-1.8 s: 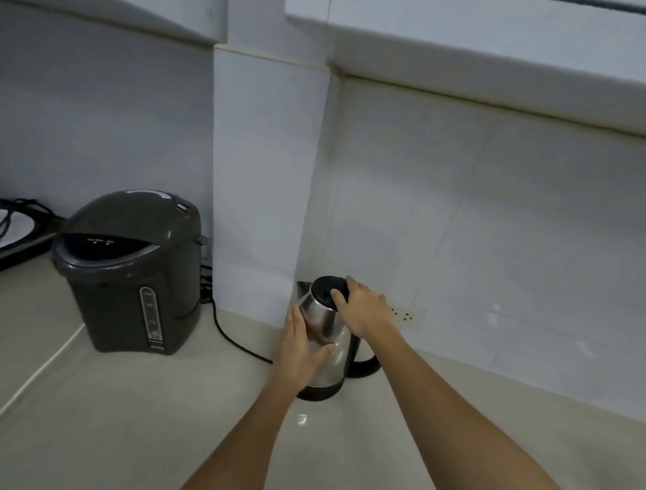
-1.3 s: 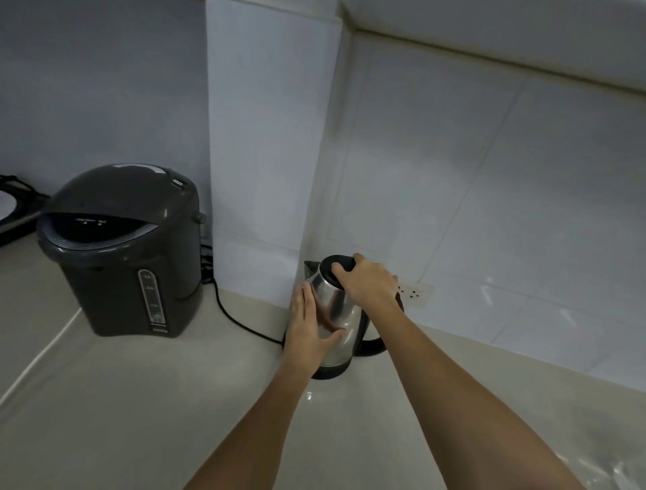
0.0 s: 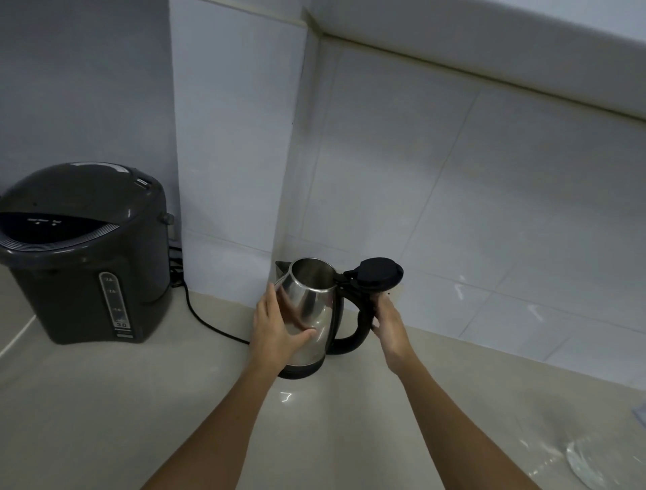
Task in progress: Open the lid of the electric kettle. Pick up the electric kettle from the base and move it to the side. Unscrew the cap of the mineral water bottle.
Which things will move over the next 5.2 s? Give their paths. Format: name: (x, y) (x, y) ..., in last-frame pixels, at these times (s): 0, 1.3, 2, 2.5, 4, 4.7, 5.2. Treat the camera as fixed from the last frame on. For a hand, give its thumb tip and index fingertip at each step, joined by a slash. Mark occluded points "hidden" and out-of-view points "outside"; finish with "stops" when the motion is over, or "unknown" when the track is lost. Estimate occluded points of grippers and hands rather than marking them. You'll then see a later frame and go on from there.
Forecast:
stainless steel electric kettle with black hinged lid: (311, 319) (432, 356) (481, 437) (479, 436) (468, 437) stops
clear plastic mineral water bottle: (612, 457) (612, 457) (612, 457) (612, 457) (612, 457) (628, 425) (628, 427)
left hand: (317, 330)/(270, 282) (458, 379)/(398, 316) (517, 469)/(444, 397) (509, 472)/(440, 395) outside/(638, 427) outside/(631, 406) outside/(630, 426)
right hand: (376, 288)/(358, 284) (498, 351)/(497, 349) (547, 434)/(545, 430) (547, 439)/(546, 430) outside outside outside

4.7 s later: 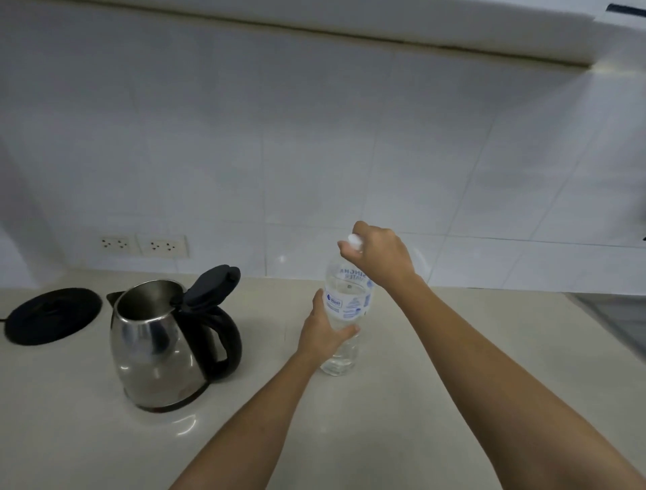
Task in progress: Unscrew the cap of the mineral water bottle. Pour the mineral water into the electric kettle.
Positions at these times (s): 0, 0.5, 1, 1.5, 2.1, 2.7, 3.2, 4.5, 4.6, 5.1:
clear plastic mineral water bottle: (345, 308) (344, 310) (270, 357) (26, 420) outside outside outside outside outside outside
white bottle cap: (354, 241) (357, 241) (277, 264) outside outside outside hidden outside stops
left hand: (361, 325)/(331, 289) (355, 328)/(330, 307) (280, 387)/(271, 345) (36, 452)/(45, 395) outside outside outside (1, 443)/outside outside outside
right hand: (342, 241)/(359, 243) (344, 240)/(358, 243) (257, 259)/(283, 272) outside/(13, 322) outside outside outside (130, 448)/(160, 422) (121, 399)/(135, 397) (174, 330)/(195, 280)

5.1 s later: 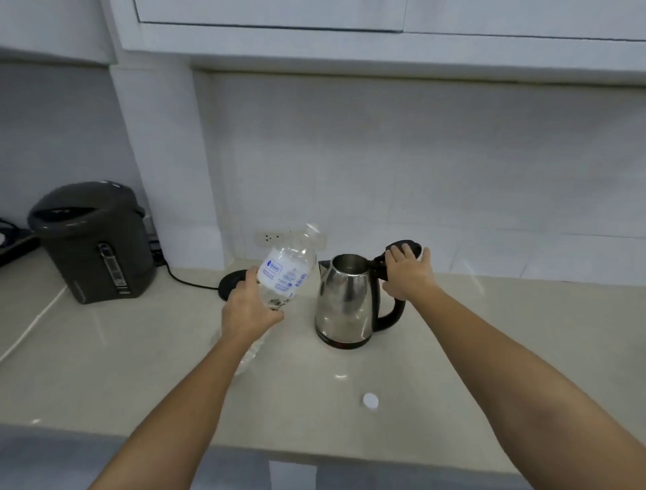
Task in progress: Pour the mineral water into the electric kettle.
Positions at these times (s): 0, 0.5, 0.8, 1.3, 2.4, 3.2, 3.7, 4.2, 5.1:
clear plastic mineral water bottle: (271, 292) (268, 276) (270, 267) (268, 264) (265, 264) (266, 248) (268, 241) (264, 240) (262, 237)
left hand: (281, 313)/(260, 272) (272, 293)/(269, 254) (271, 285)/(272, 245) (268, 279)/(271, 238) (268, 280)/(273, 237) (271, 266)/(275, 227) (271, 259)/(278, 216) (268, 257)/(274, 215) (266, 255)/(274, 210)

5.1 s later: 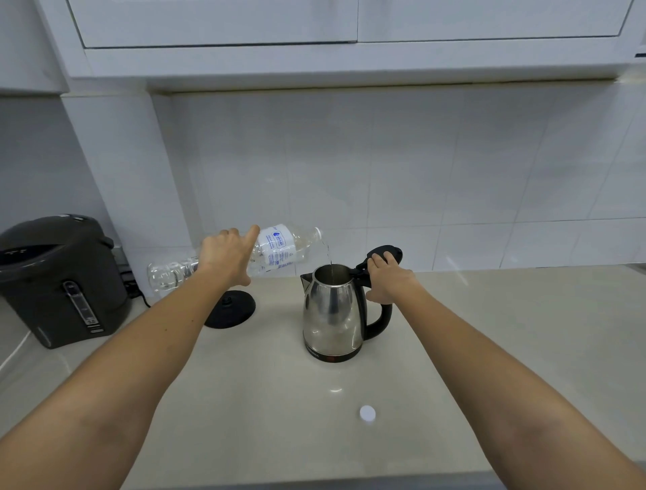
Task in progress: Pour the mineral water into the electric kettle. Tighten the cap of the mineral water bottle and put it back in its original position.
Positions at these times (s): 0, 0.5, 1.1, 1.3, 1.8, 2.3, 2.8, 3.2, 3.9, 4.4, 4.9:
clear plastic mineral water bottle: (239, 260) (238, 257) (236, 257) (236, 258) (236, 259) (257, 269) (285, 321) (286, 324) stops
white bottle cap: (367, 413) (367, 413) (367, 413) (367, 413) (367, 413) (367, 413) (367, 413) (367, 413) (316, 298) (274, 260) hidden
left hand: (245, 278)/(249, 231) (245, 275)/(248, 228) (241, 277)/(245, 230) (241, 278)/(244, 231) (243, 278)/(246, 232) (272, 283)/(245, 245) (307, 337)/(270, 308) (309, 346)/(271, 319) (306, 352)/(279, 327) stops
right hand: (372, 292)/(374, 257) (372, 292)/(374, 258) (373, 291)/(374, 258) (372, 292)/(373, 258) (371, 292)/(374, 257) (372, 291)/(373, 257) (373, 291)/(372, 257) (364, 375)/(362, 362) (315, 301)/(315, 299) (281, 266)/(263, 261) (266, 265)/(287, 255)

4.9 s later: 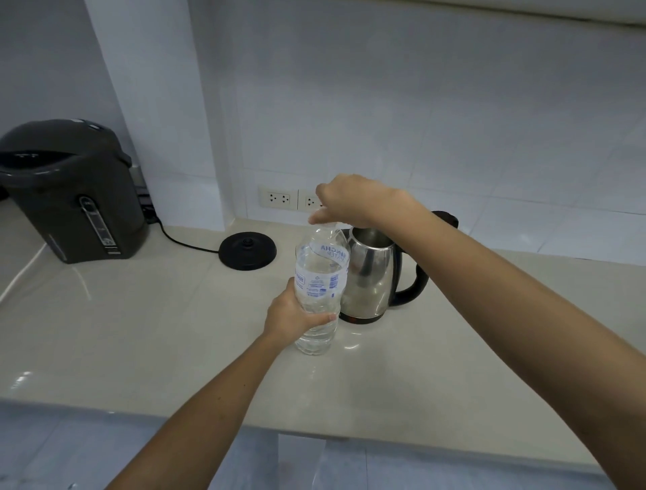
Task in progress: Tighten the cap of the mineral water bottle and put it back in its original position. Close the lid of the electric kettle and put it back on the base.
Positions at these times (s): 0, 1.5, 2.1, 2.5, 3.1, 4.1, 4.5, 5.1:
clear plastic mineral water bottle: (319, 284) (317, 284) (426, 279) (514, 269) (540, 268) (526, 273) stops
white bottle cap: hidden (327, 217) (453, 198) (560, 196) (573, 213) stops
left hand: (337, 315)/(309, 283) (316, 340)/(306, 302) (411, 345)/(408, 307) (487, 323)/(478, 290) (515, 308)/(508, 286) (432, 292)/(440, 275) (370, 274)/(354, 250) (372, 274)/(337, 252)
right hand: (311, 216)/(334, 207) (299, 271)/(326, 226) (420, 247)/(447, 216) (518, 240)/(542, 211) (537, 246)/(559, 224) (499, 255)/(547, 247) (453, 233)/(464, 232) (412, 214)/(420, 193)

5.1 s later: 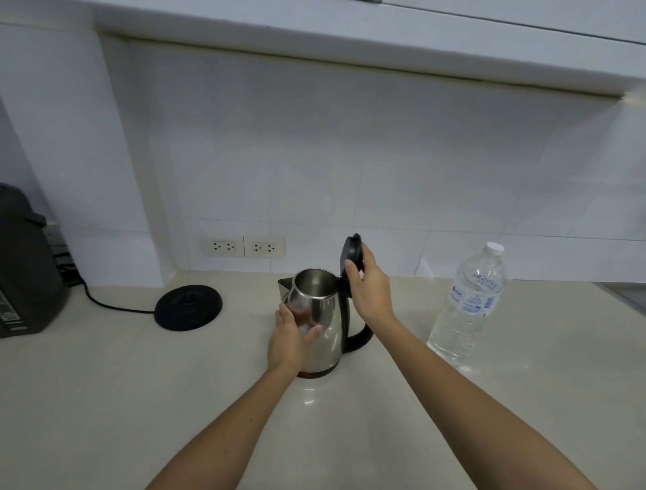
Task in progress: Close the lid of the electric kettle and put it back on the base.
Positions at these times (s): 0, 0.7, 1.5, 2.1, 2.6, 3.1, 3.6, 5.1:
stainless steel electric kettle with black hinged lid: (317, 323) (315, 322) (315, 322) (315, 322) (315, 322) (299, 313) (212, 268) (183, 275)
left hand: (319, 324)/(282, 303) (318, 324)/(280, 301) (317, 324)/(280, 300) (315, 323)/(278, 299) (320, 331)/(292, 312) (305, 326)/(282, 311) (208, 276)/(191, 263) (177, 278)/(157, 264)
right hand: (349, 260)/(356, 239) (302, 273)/(312, 256) (316, 270)/(313, 267) (303, 279)/(327, 261) (359, 312)/(366, 302) (346, 292)/(351, 291) (255, 247)/(262, 248) (218, 260)/(230, 233)

